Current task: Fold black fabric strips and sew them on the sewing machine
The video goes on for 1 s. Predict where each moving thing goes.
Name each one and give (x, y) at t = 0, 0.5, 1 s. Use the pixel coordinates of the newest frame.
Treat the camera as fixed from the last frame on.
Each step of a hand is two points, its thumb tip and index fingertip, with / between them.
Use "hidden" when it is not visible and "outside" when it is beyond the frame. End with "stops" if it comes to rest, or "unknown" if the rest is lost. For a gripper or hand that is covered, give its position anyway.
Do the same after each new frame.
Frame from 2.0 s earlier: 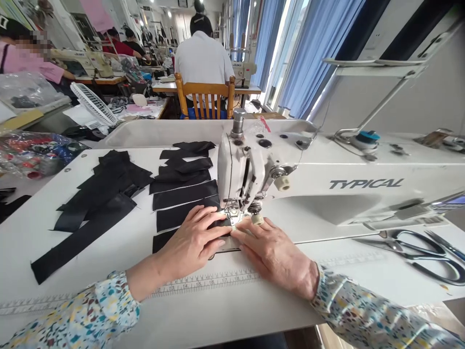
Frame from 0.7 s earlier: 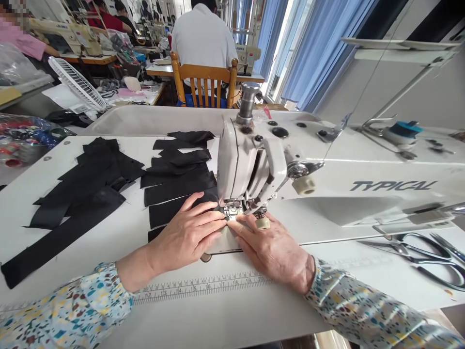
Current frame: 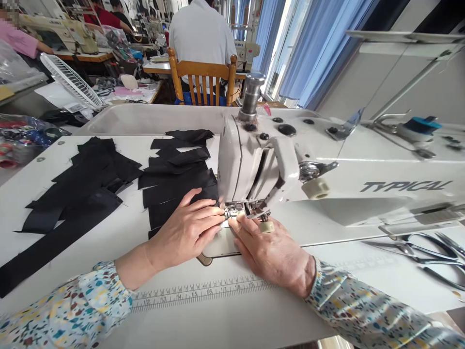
left hand: (220, 223)/(226, 223) (219, 219)/(225, 220) (222, 226)/(225, 204)
right hand: (239, 237)/(232, 225) (239, 238)/(231, 226) (239, 307)/(217, 288)

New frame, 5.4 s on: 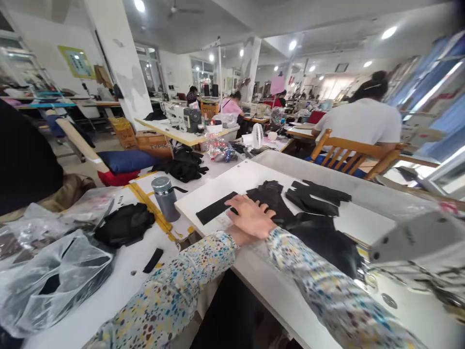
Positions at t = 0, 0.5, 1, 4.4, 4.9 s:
black fabric strip: hidden (208, 193) (396, 340) hidden hidden

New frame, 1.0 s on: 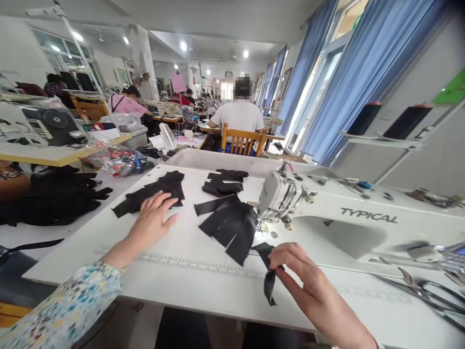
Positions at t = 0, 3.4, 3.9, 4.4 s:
black fabric strip: (270, 269) hidden hidden (231, 250)

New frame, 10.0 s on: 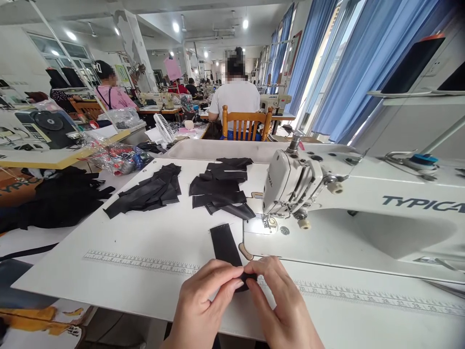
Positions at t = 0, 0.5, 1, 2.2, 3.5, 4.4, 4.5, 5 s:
left hand: (234, 279)/(246, 277) (232, 278)/(241, 285) (238, 284)/(240, 294) (236, 282)/(241, 275) (235, 280)/(242, 283) (238, 281)/(237, 294) (237, 282)/(233, 294) (235, 278)/(228, 295)
right hand: (254, 278)/(244, 276) (254, 282)/(247, 286) (256, 281)/(255, 293) (256, 282)/(251, 282) (256, 284)/(249, 283) (254, 282)/(254, 298) (253, 283)/(252, 297) (249, 286)/(244, 287)

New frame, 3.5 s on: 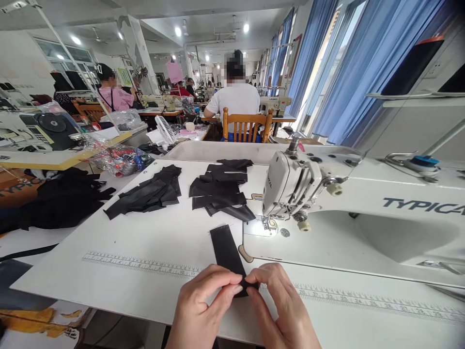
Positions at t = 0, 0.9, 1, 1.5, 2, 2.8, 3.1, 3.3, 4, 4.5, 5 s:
black fabric strip: (229, 259) (229, 262) (228, 262) (227, 261) (228, 261) (223, 265) (219, 264) (223, 262) stops
left hand: (234, 283)/(241, 286) (237, 284)/(236, 297) (236, 285)/(232, 297) (233, 281)/(227, 298) (233, 284)/(234, 293) (226, 295)/(228, 311) (221, 305)/(226, 314) (218, 309)/(224, 318) (216, 300)/(215, 315) stops
right hand: (256, 287)/(247, 286) (253, 285)/(253, 301) (252, 286)/(251, 300) (248, 289)/(242, 290) (252, 286)/(252, 296) (253, 296)/(253, 309) (252, 301)/(251, 318) (251, 299)/(251, 317) (252, 296)/(251, 311) (252, 295)/(252, 310) (253, 294)/(253, 306)

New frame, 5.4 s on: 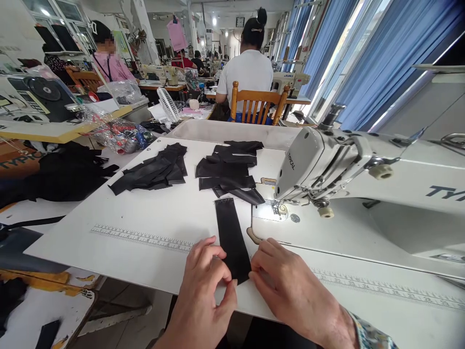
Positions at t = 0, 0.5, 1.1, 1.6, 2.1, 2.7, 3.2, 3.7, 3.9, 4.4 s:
black fabric strip: (232, 238) (230, 237) (230, 236) (229, 236) (232, 235) (231, 236) (230, 238) (237, 241) (234, 221) (232, 221)
left hand: (224, 277)/(226, 290) (225, 274)/(226, 288) (224, 277)/(227, 287) (224, 275)/(246, 284) (225, 277)/(251, 284) (223, 279)/(245, 282) (188, 246)/(201, 246) (276, 217)/(290, 233) (237, 247)/(253, 255) (229, 257)/(235, 254)
right hand: (262, 271)/(260, 283) (260, 271)/(261, 284) (260, 269)/(259, 279) (263, 271)/(257, 276) (269, 271)/(257, 268) (273, 292)/(251, 273) (276, 300)/(250, 277) (275, 273)/(259, 255) (270, 274)/(257, 252) (263, 279)/(249, 254)

